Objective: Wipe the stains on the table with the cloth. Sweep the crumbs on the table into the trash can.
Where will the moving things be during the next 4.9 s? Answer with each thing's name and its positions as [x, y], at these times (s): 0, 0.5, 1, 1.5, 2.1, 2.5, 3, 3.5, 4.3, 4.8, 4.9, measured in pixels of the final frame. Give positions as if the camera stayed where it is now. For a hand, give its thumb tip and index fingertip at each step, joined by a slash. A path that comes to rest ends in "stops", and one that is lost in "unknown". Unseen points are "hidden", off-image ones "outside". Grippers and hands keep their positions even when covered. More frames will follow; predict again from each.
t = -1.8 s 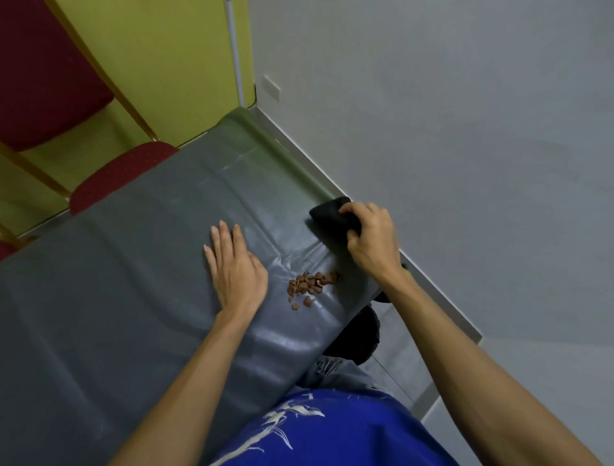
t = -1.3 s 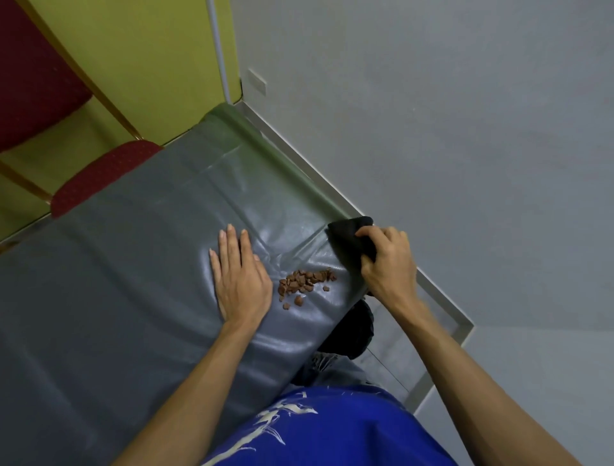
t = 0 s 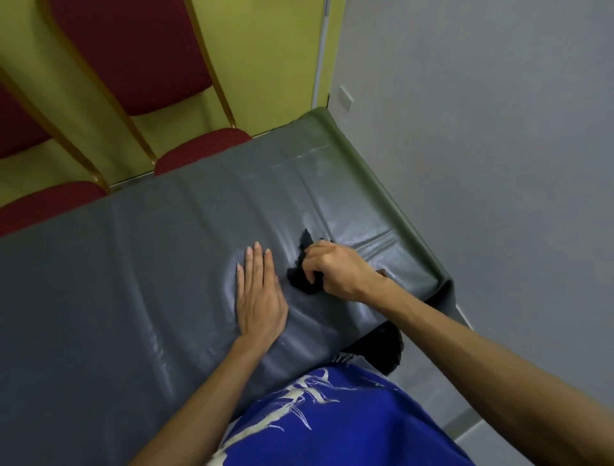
black cloth: [305, 269] [320, 214] [322, 232] stops
trash can with black liner: [378, 348] [378, 348] [378, 348] [378, 348] [378, 348] [378, 348] [378, 348] [371, 344] [455, 436] [429, 422] [426, 420]
left hand: [269, 279]/[262, 253] [269, 279]/[263, 249] [271, 279]/[262, 253] [324, 285]/[325, 254] [412, 377]/[424, 352] [384, 372]/[385, 350] [354, 339]/[352, 325] [340, 333]/[345, 319] [375, 407]/[386, 374] [346, 402]/[352, 365] [344, 400]/[351, 364]
right hand: [332, 278]/[315, 283] [339, 216]/[330, 188] [333, 235]/[339, 241] [375, 264]/[384, 245] [448, 386]/[470, 368] [436, 397]/[449, 380] [395, 365]/[404, 356] [385, 370]/[399, 352] outside/[520, 434] [468, 458]/[493, 419] [468, 461]/[496, 421]

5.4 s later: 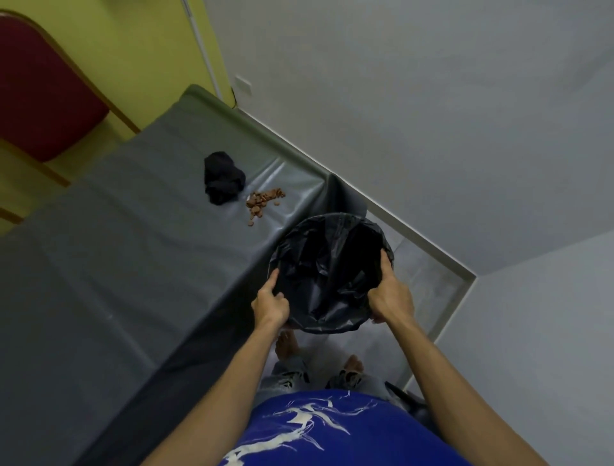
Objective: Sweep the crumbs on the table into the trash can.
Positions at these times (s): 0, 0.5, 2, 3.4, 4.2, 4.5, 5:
black cloth: [223, 178] [223, 178] [274, 197] [233, 187] [263, 179] [258, 187] [258, 187]
trash can with black liner: [331, 273] [329, 268] [328, 264] [330, 269] [332, 270] [356, 266] [386, 276]
pile of brown crumbs: [262, 201] [262, 201] [289, 208] [317, 291] [316, 290] [326, 279] [353, 283]
left hand: [279, 295]/[276, 269] [281, 266]/[264, 244] [265, 215]/[277, 184] [230, 200]/[227, 178] [262, 205]/[264, 171] [299, 238]/[305, 211] [327, 264]/[341, 230]
right hand: [382, 294]/[381, 244] [379, 278]/[378, 231] [386, 276]/[380, 233] [389, 280]/[381, 240] [392, 286]/[384, 245] [412, 298]/[409, 255] [441, 309]/[447, 266]

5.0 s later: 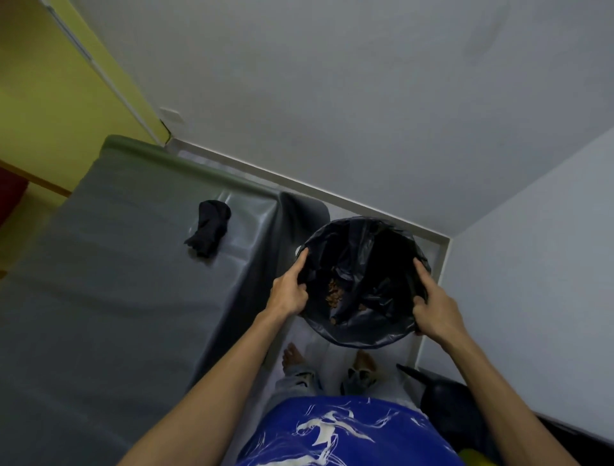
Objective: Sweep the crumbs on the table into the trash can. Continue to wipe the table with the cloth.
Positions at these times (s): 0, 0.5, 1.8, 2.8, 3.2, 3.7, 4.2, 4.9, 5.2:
black cloth: [209, 228] [209, 228] [209, 228] [209, 228] [209, 228] [195, 228] [206, 207] [227, 222] [179, 278]
trash can with black liner: [363, 282] [349, 291] [331, 270] [322, 282] stops
left hand: [303, 285]/[306, 247] [303, 306]/[304, 273] [315, 287]/[307, 263] [250, 286]/[216, 255] [170, 323]/[138, 309] [172, 327]/[145, 319] [171, 326]/[145, 319] [171, 326]/[145, 318] [168, 327]/[137, 320]
right hand: [424, 297]/[417, 254] [388, 302]/[386, 269] [352, 275]/[353, 256] [281, 250]/[276, 227] [217, 247]/[223, 231] [193, 237]/[197, 219] [219, 211]/[204, 198] [239, 233]/[223, 213] [199, 274]/[170, 268]

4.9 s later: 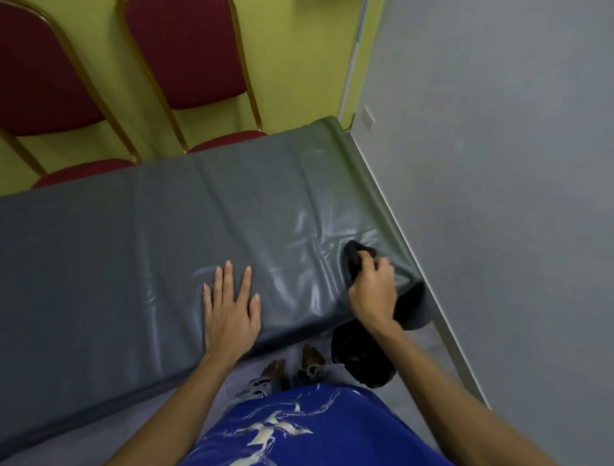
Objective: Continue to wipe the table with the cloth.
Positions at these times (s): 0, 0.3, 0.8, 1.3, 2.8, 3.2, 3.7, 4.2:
black cloth: [357, 259] [287, 266] [194, 288] [201, 269] [303, 290] [284, 291] [363, 258] [339, 268]
left hand: [253, 297]/[242, 271] [252, 297]/[238, 268] [185, 316]/[164, 294] [151, 333]/[134, 313] [191, 326]/[186, 300] [267, 309]/[259, 282] stops
right hand: [361, 280]/[363, 253] [305, 280]/[291, 256] [210, 295]/[194, 274] [207, 277]/[204, 258] [320, 296]/[309, 274] [295, 305]/[288, 283] [375, 263]/[368, 243] [327, 295]/[337, 262]

